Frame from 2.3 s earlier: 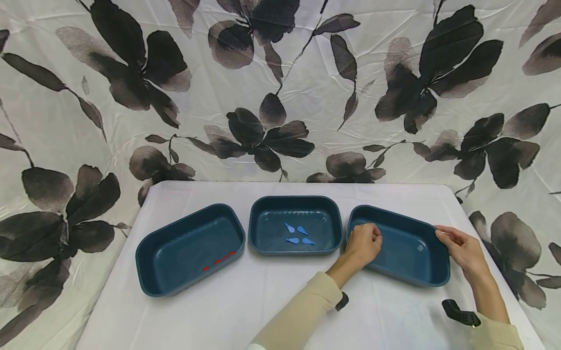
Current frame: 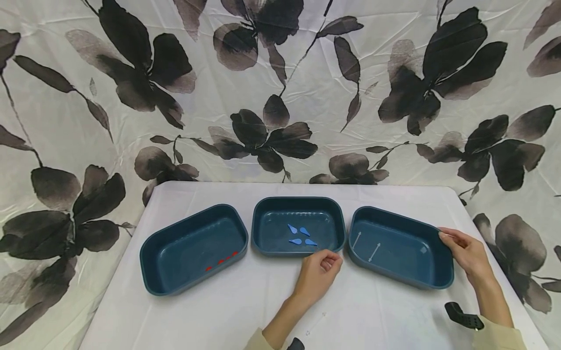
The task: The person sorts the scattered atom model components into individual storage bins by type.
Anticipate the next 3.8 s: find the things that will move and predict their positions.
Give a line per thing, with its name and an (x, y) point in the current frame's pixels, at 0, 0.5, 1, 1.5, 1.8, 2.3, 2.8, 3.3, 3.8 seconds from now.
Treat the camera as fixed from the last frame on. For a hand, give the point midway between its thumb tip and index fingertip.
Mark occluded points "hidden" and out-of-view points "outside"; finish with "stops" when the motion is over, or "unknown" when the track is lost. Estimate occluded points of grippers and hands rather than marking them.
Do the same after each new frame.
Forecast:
thin white bond stick: hidden hidden hidden hidden hidden hidden (332, 287) (342, 271) (352, 257)
left hand: (332, 259) (318, 273) (313, 280) (312, 281) (316, 278) (324, 272) (331, 262) (337, 253) (346, 243)

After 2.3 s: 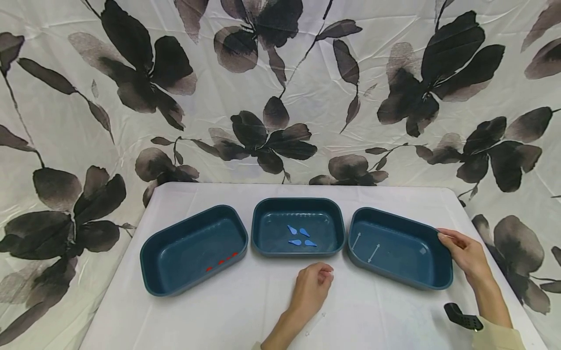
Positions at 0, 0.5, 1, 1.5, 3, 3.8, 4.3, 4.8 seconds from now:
thin white bond stick: hidden (332, 288) (341, 272) (351, 258) (372, 251) hidden hidden hidden
left hand: (323, 272) (330, 263) (336, 254) (346, 244) (367, 231) (376, 242) (378, 247) (378, 248)

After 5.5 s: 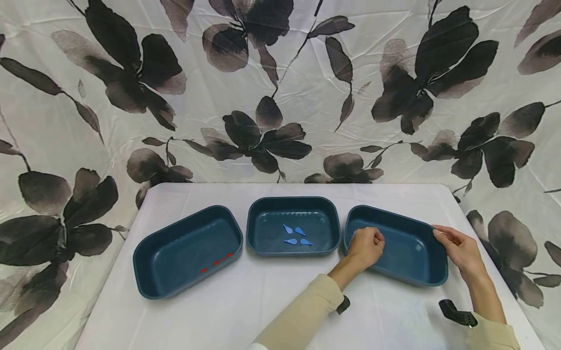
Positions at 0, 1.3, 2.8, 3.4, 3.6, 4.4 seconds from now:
left hand: (373, 241) (362, 245) (320, 274) (311, 297) (311, 305) (309, 314)

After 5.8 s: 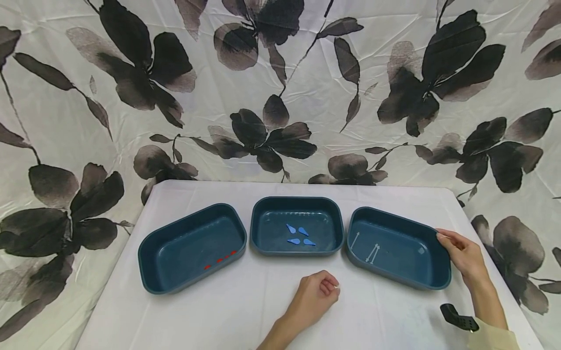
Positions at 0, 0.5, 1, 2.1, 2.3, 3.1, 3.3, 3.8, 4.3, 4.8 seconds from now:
thin white bond stick: (334, 294) (340, 283) (346, 272) (358, 258) (363, 255) (377, 245) (380, 248) (387, 252) (385, 259) hidden
left hand: (330, 287) (336, 275) (342, 266) (356, 245) (359, 243) (374, 233) (378, 235) (384, 241) (381, 246) (379, 252)

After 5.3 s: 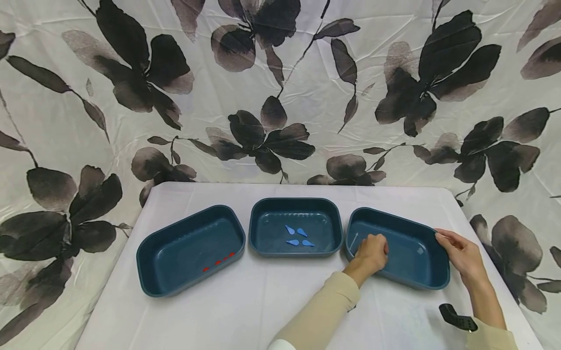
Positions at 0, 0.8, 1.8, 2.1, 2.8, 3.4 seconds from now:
left hand: (376, 254) (379, 247) (374, 245) (365, 242) (331, 235) (295, 236)
right hand: (425, 231) (426, 231) (429, 227) (426, 225) (416, 221) (406, 230)

